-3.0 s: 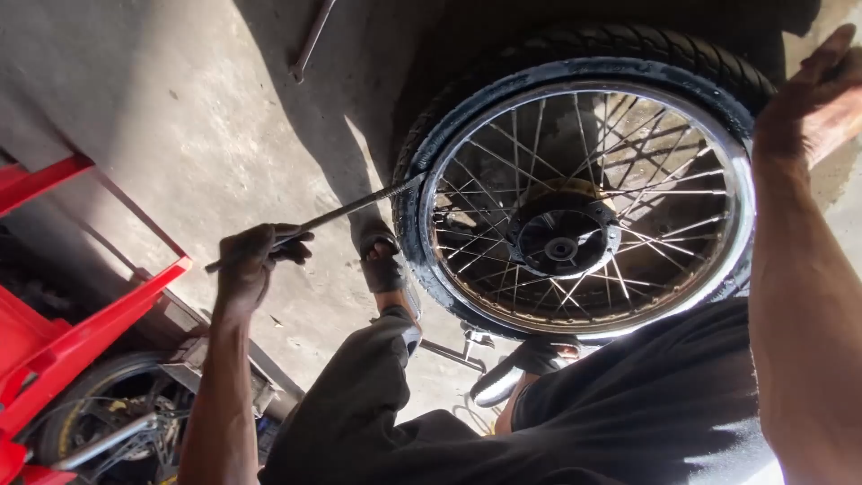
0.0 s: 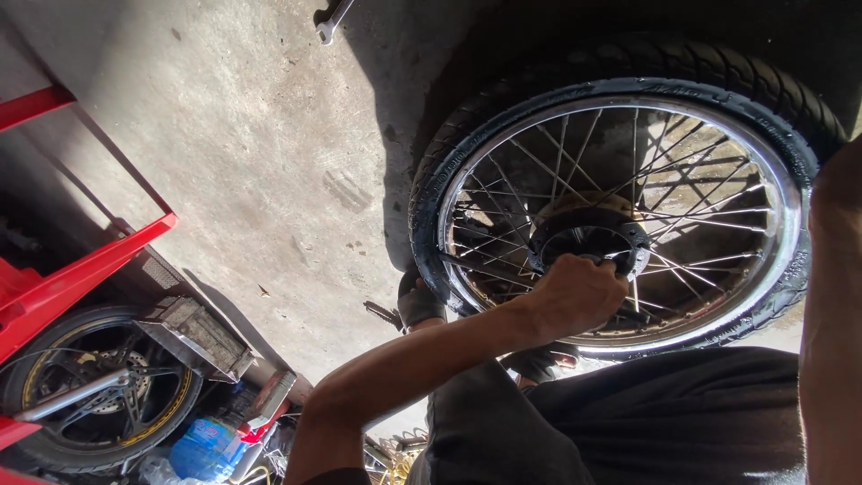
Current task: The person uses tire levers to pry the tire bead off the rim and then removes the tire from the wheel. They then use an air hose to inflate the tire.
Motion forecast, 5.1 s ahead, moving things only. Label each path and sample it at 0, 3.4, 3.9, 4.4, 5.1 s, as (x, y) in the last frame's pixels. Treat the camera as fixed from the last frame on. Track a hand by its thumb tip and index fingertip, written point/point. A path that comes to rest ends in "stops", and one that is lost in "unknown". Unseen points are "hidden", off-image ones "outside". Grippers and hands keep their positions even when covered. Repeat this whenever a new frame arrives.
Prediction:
spoked motorcycle wheel with tire: (609, 216) hidden (639, 255) (590, 256) (627, 261)
long metal tire lever: (603, 263) outside outside stops
left hand: (608, 294)/(603, 295) (394, 104)/(409, 99) (514, 67)/(536, 42) outside outside

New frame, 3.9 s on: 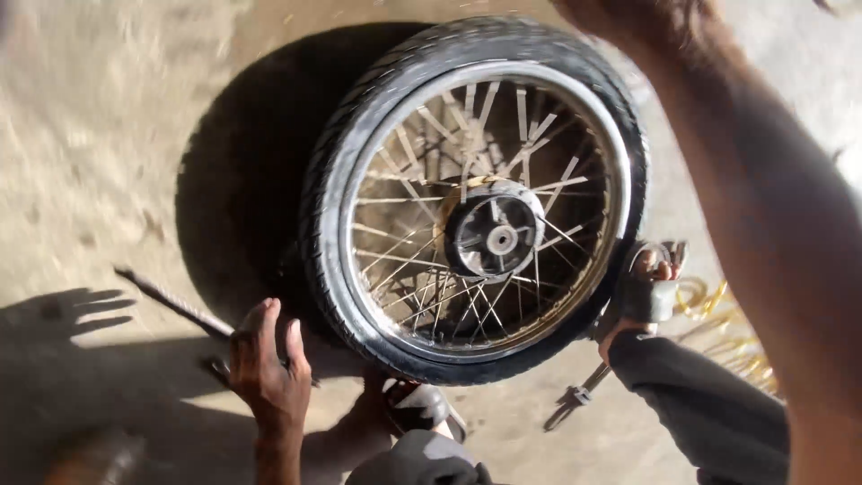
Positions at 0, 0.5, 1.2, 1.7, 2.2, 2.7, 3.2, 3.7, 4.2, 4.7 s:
spoked motorcycle wheel with tire: (482, 213) (502, 226) (516, 188) (501, 211) (503, 236) stops
left hand: (289, 323)/(275, 304) (396, 39)/(404, 28) (407, 16)/(403, 31) (426, 33)/(406, 28) (366, 361)/(358, 350) (414, 311)/(418, 307) (415, 307)/(415, 303) (409, 302)/(415, 282) (420, 307)/(416, 304) (436, 338)/(432, 330)

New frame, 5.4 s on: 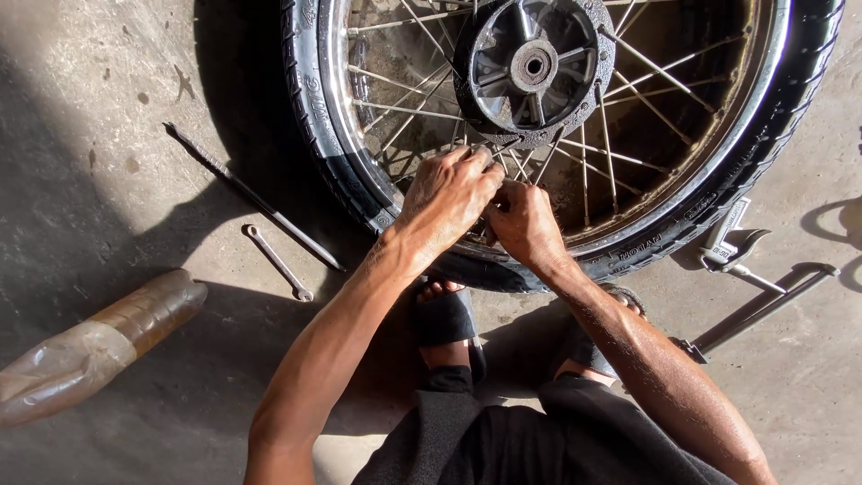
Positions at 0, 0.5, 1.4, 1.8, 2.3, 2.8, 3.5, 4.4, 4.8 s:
left hand: (480, 192)/(498, 168) (467, 195)/(486, 162) (461, 209)/(477, 167) (464, 203)/(484, 162) (462, 208)/(477, 168) (464, 208)/(473, 175) (464, 201)/(473, 175) (467, 205)/(475, 169) (468, 208)/(477, 168)
right hand: (477, 206)/(478, 223) (469, 204)/(476, 204) (477, 205)/(472, 199) (477, 206)/(470, 205) (476, 203)/(476, 201) (474, 202)/(476, 200) (480, 205)/(474, 209) stops

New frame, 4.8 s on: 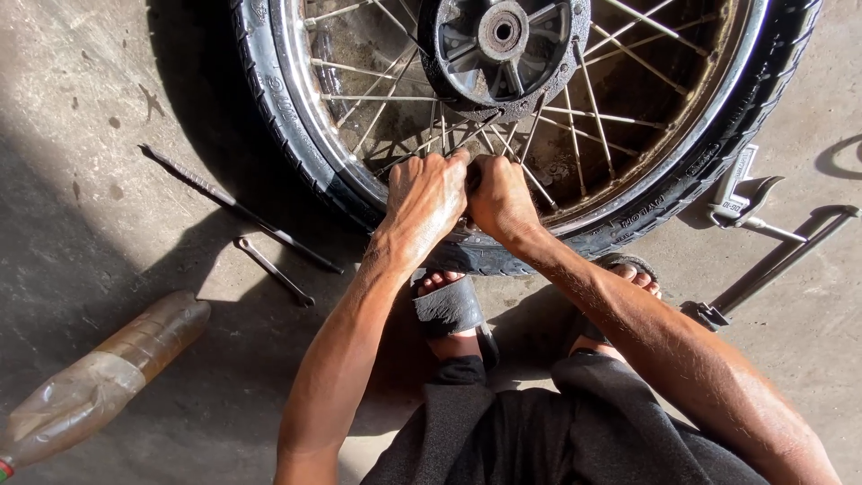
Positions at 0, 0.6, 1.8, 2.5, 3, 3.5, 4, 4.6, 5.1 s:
left hand: (458, 194)/(462, 150) (462, 190)/(465, 161) (453, 169)/(459, 175) (460, 167)/(474, 164) (471, 168)/(468, 178) (464, 178)/(465, 180) (463, 161)/(458, 171) (486, 151)/(468, 154) (478, 153)/(484, 160)
right hand: (462, 184)/(460, 192) (459, 186)/(457, 198) (461, 182)/(464, 191) (459, 196)/(455, 190) (462, 200)/(464, 201) (463, 202)/(462, 207) (462, 201)/(465, 208) (472, 200)/(477, 204) (471, 196)/(472, 208)

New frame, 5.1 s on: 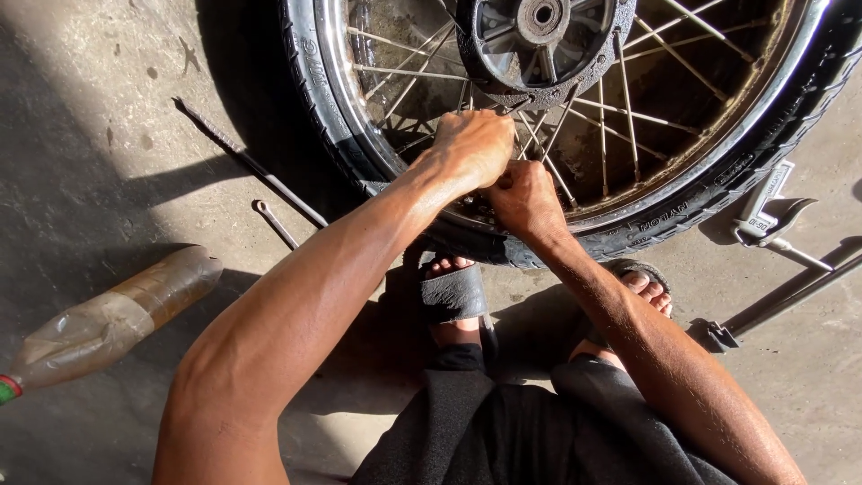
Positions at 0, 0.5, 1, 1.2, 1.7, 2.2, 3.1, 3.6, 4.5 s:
spoked motorcycle wheel with tire: (547, 27) (547, 27) (547, 27) (547, 27) (547, 27) (547, 27) (564, 9) (570, 19) (553, 5)
long metal tire lever: (253, 166) (253, 166) (253, 166) (253, 166) (253, 166) (253, 166) (253, 166) (253, 166) (259, 193)
left hand: (497, 144)/(503, 152) (491, 155)/(490, 157) (502, 159)/(492, 150) (363, 76)/(364, 30) (370, 158)/(333, 163) (358, 153)/(330, 159) (362, 146)/(333, 173) (324, 187)/(314, 179) (266, 264)/(270, 248)
right hand: (486, 186)/(485, 199) (482, 182)/(477, 181) (478, 180)/(485, 196) (477, 179)/(492, 167) (613, 230)/(625, 207) (754, 181)/(807, 152) (673, 20)/outside (660, 24)/(688, 32) (465, 232)/(452, 187)

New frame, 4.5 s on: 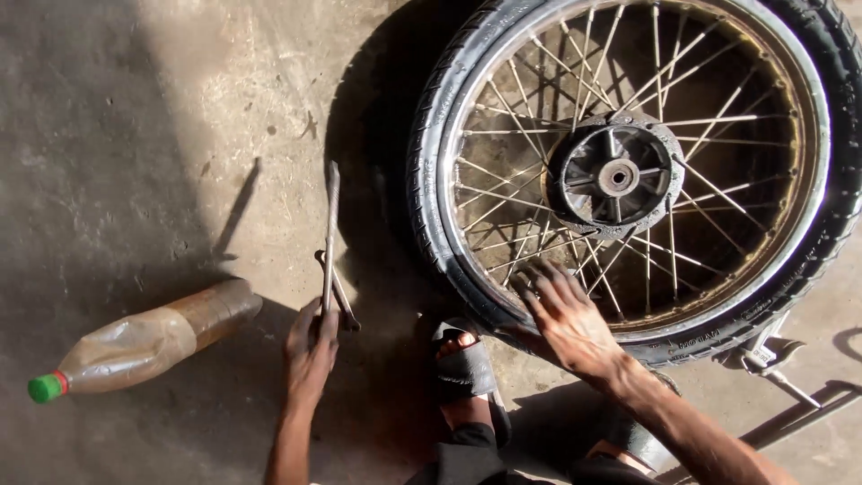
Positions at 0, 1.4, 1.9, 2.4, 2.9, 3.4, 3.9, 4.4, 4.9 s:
spoked motorcycle wheel with tire: (626, 167) (630, 171) (643, 170) (593, 173) (621, 147) (637, 126) (643, 103) (650, 128) (695, 126)
long metal tire lever: (330, 249) (367, 322) (459, 297) (457, 265) (457, 242) (479, 112) (498, 81) (545, 165) (514, 222)
left hand: (328, 315)/(330, 301) (334, 381)/(322, 350) (488, 341)/(470, 306) unknown
right hand: (521, 321)/(518, 281) (453, 295)/(486, 230) (475, 304)/(484, 251) outside outside outside outside outside outside

